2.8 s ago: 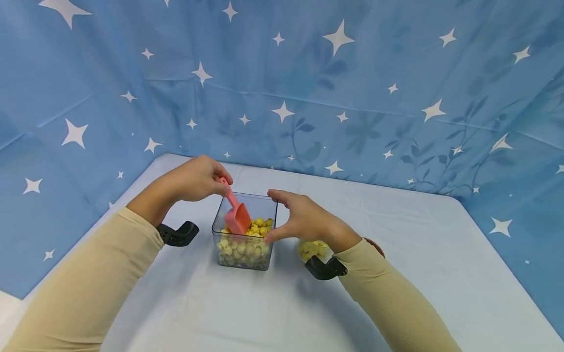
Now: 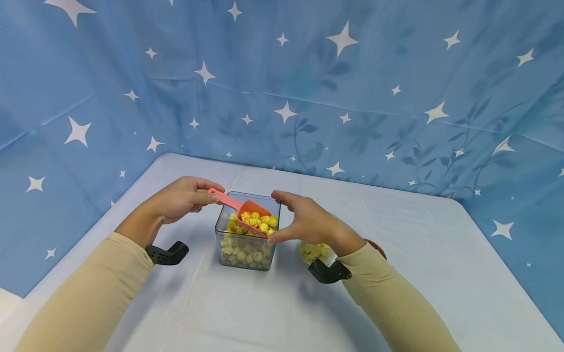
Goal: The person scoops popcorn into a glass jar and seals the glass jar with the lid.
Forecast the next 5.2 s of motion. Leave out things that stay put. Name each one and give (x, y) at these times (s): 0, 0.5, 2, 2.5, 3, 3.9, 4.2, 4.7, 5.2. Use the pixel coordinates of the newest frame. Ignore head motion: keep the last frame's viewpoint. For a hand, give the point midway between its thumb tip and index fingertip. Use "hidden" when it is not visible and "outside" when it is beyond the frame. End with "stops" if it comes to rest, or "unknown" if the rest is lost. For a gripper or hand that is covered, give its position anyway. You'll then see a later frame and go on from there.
pink plastic scoop: (245, 210) (240, 206) (237, 200) (237, 195) (261, 191) (300, 201) (300, 206) (300, 205) (279, 200)
scoopful of yellow popcorn: (258, 222) (255, 216) (251, 208) (252, 204) (274, 198) (310, 211) (312, 216) hidden hidden
left hand: (224, 194) (219, 191) (214, 186) (214, 183) (233, 178) (280, 183) (286, 184) (285, 184) (258, 178)

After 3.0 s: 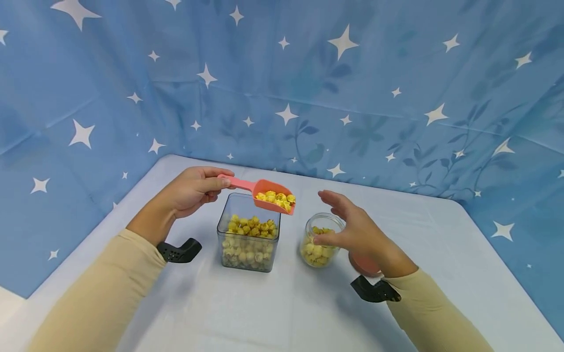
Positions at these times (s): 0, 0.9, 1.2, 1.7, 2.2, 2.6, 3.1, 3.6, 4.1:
pink plastic scoop: (263, 192) (301, 202) (302, 206) (301, 206) (280, 201) (253, 198) (245, 208) (250, 212) (250, 213)
scoopful of yellow popcorn: (276, 199) (312, 211) (313, 217) hidden hidden hidden hidden hidden hidden
left hand: (235, 179) (282, 184) (287, 185) (287, 185) (259, 179) (230, 178) (225, 192) (229, 198) (223, 178)
right hand: (320, 215) (332, 230) (332, 229) unknown

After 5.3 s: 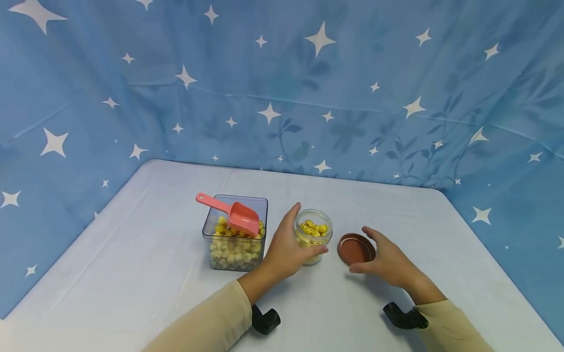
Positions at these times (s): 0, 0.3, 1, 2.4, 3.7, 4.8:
brown round jar lid: (356, 249) (355, 248) (337, 216) (315, 221) stops
right hand: (359, 247) (361, 251) (340, 215) (330, 216) (319, 228) (320, 228)

